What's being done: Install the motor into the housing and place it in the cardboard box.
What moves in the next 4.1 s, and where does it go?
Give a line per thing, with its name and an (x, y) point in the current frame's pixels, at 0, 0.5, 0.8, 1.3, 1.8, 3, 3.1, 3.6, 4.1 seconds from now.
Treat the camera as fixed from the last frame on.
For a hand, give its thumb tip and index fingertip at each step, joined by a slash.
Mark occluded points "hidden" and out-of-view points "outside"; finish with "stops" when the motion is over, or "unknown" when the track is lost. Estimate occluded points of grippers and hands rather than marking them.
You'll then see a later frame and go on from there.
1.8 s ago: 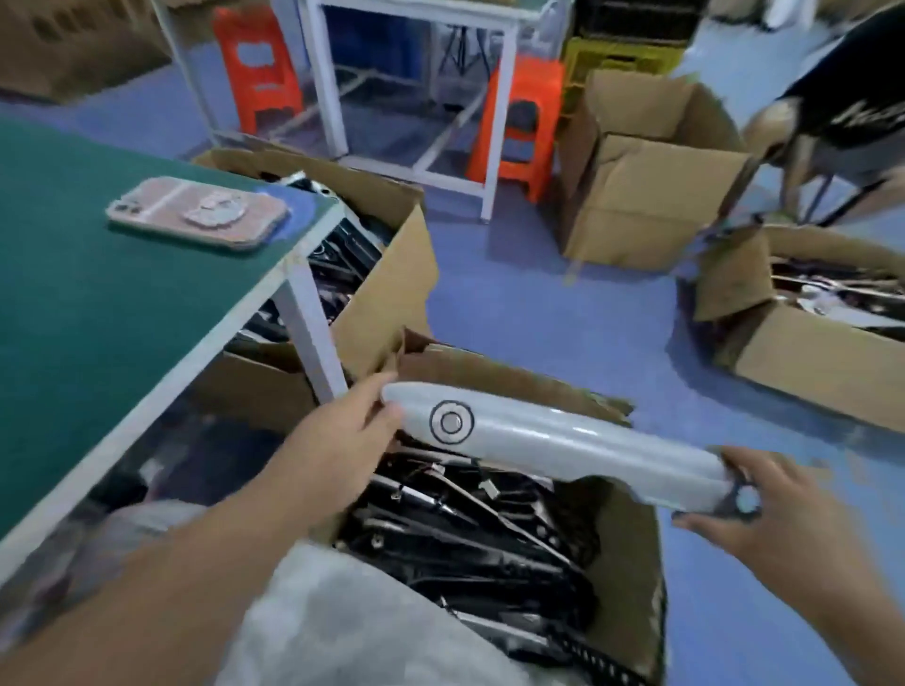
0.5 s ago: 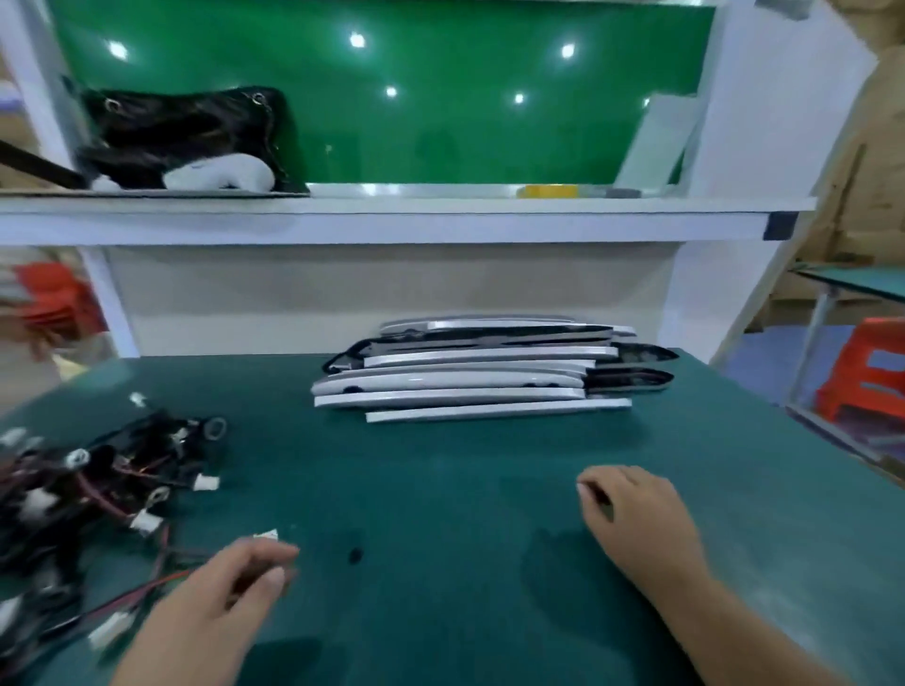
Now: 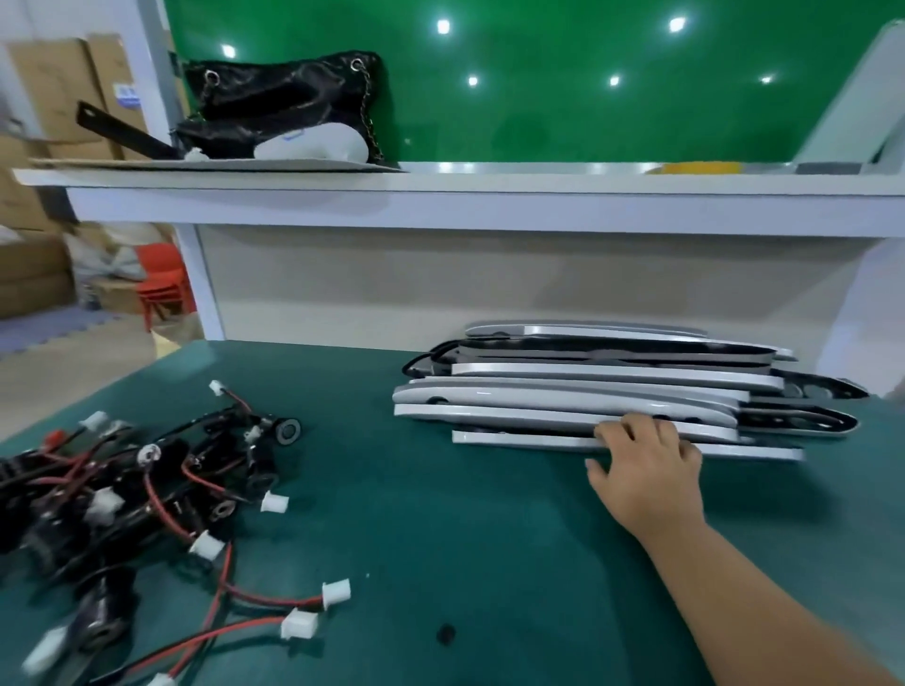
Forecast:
long silver housing: (622, 447) (700, 544) outside outside outside outside outside outside outside
black cylindrical motor with wire: (106, 608) (106, 608) (106, 608) (106, 608) (129, 593) (402, 635) (403, 608) outside outside
right hand: (591, 461)/(602, 440) (608, 487)/(622, 500) outside outside outside outside/(830, 673) outside/(838, 674) outside/(821, 684) outside/(497, 669)

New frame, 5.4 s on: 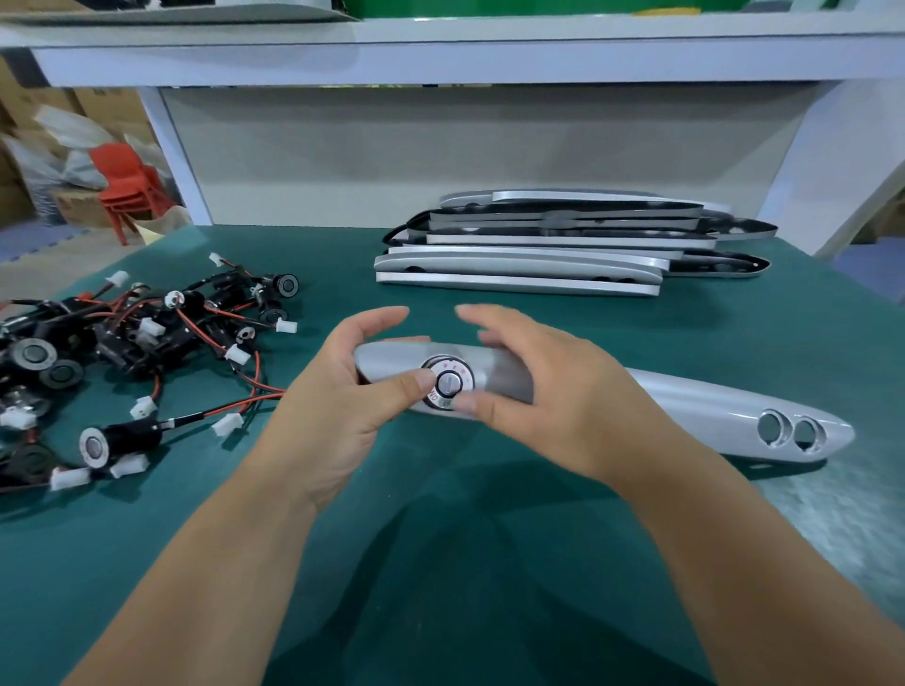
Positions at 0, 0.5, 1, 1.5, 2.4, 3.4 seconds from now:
long silver housing: (608, 400) (622, 409) (629, 406) (629, 405) (626, 406) (606, 433)
black cylindrical motor with wire: (448, 382) (448, 393) (450, 389) (447, 389) (444, 392) (413, 430)
left hand: (437, 382)/(415, 311) (439, 381)/(417, 348) (424, 357)/(418, 355) (431, 355)/(414, 352) (422, 356)/(415, 350) (426, 401)/(390, 406)
right hand: (452, 392)/(454, 316) (445, 412)/(496, 385) (443, 410)/(501, 377) (439, 391)/(499, 377) (450, 356)/(492, 375) (649, 479)/(673, 424)

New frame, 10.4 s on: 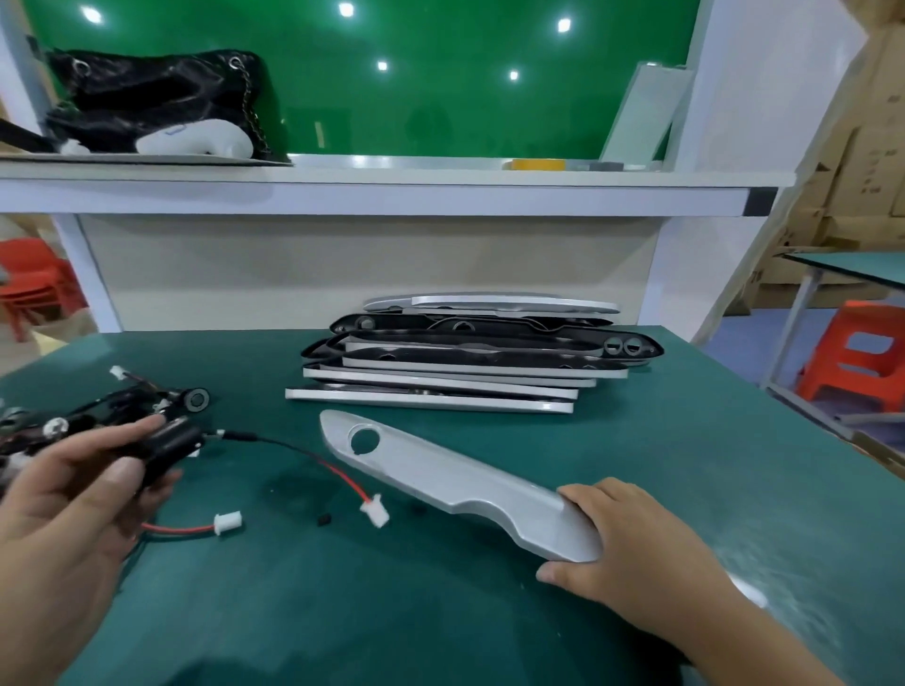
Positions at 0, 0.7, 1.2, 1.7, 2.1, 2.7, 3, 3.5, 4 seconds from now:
long silver housing: (526, 509) (509, 520) (463, 509) (440, 540) (479, 535) (467, 535) (472, 540) (495, 542) (502, 545)
black cylindrical motor with wire: (163, 448) (157, 429) (245, 479) (268, 491) (295, 493) (303, 499) (312, 507) (322, 526) (328, 525)
left hand: (122, 466)/(154, 441) (139, 464)/(132, 424) (273, 484)/(268, 448) (229, 477)/(195, 415) (254, 486)/(220, 418) (259, 499)/(221, 418) (275, 514)/(246, 432) (294, 518)/(273, 506) (285, 507)/(282, 506)
right hand: (529, 564)/(544, 479) (519, 570)/(533, 478) (509, 582)/(526, 489) (496, 640)/(484, 505) (287, 524)/(261, 453) (287, 522)/(287, 457) (290, 534)/(349, 502) (303, 535)/(360, 512) (294, 559)/(366, 514)

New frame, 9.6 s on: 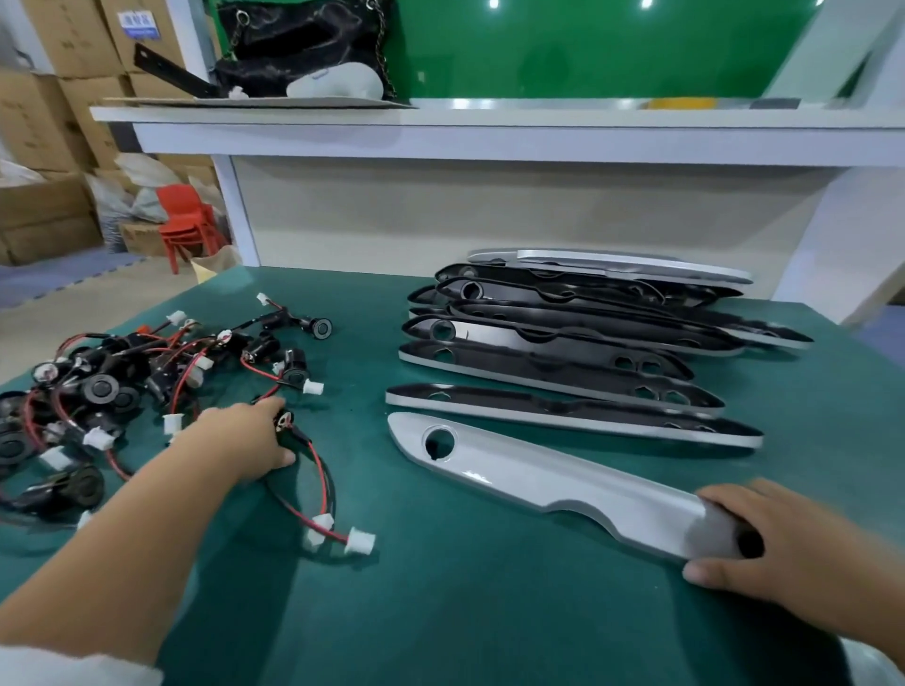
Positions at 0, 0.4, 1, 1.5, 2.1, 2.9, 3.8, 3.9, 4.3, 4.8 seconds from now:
long silver housing: (615, 498) (611, 501) (606, 498) (598, 475) (591, 452) (592, 464) (620, 487) (621, 485) (632, 490) (639, 497)
black cylindrical motor with wire: (254, 441) (252, 399) (245, 270) (341, 334) (403, 367) (425, 406) (444, 430) (444, 429) (457, 433) (461, 438)
right hand: (697, 573)/(675, 478) (697, 574)/(681, 494) (682, 564)/(679, 517) (683, 551)/(680, 501) (690, 544)/(693, 483) (469, 444)/(480, 371) (435, 432)/(477, 420) (432, 432)/(479, 422) (416, 441)/(488, 429) (422, 447)/(491, 440)

